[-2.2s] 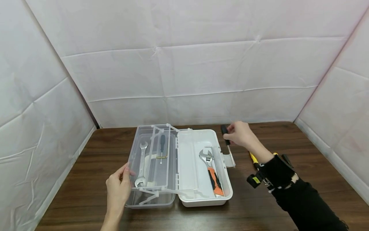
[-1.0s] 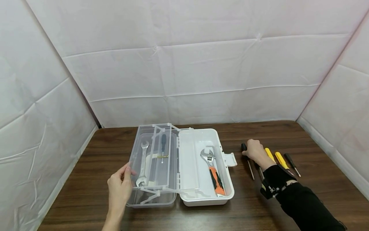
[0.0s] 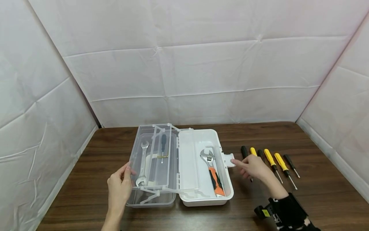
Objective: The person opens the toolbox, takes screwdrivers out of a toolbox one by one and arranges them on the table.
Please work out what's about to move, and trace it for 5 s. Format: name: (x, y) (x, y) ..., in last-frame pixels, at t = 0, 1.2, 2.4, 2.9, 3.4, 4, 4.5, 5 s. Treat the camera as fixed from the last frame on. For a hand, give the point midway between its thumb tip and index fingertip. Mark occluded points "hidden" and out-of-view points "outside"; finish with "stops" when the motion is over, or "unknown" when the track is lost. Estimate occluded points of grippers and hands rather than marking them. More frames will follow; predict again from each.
black-handled screwdriver: (163, 148) (163, 148) (163, 148) (163, 148) (163, 148) (163, 148) (192, 155) (193, 160)
left hand: (134, 163) (134, 163) (139, 154) (134, 160) stops
right hand: (234, 165) (222, 171) (226, 174) (223, 174) (222, 173) (213, 155) (192, 147) (189, 147)

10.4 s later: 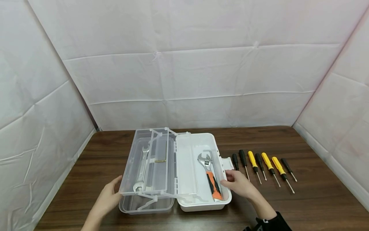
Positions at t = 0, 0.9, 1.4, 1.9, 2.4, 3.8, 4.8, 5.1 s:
white plastic toolbox with clear lid: (176, 172) (177, 172) (179, 170) (186, 170) (196, 169) (198, 167) (203, 168) (203, 169)
left hand: (128, 178) (131, 189) (129, 175) (152, 163) (184, 161) (233, 175) (186, 160) (187, 160)
right hand: (219, 174) (221, 175) (220, 175) (220, 174) (230, 169) (226, 170) (229, 178) (229, 181)

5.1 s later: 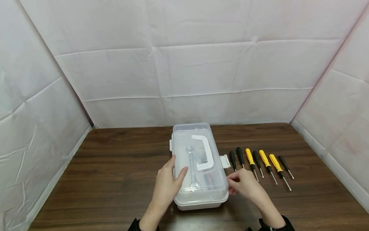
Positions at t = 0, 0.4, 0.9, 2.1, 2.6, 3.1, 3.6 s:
right hand: (225, 179) (228, 174) (230, 159) (222, 152) (220, 154) (219, 154) unknown

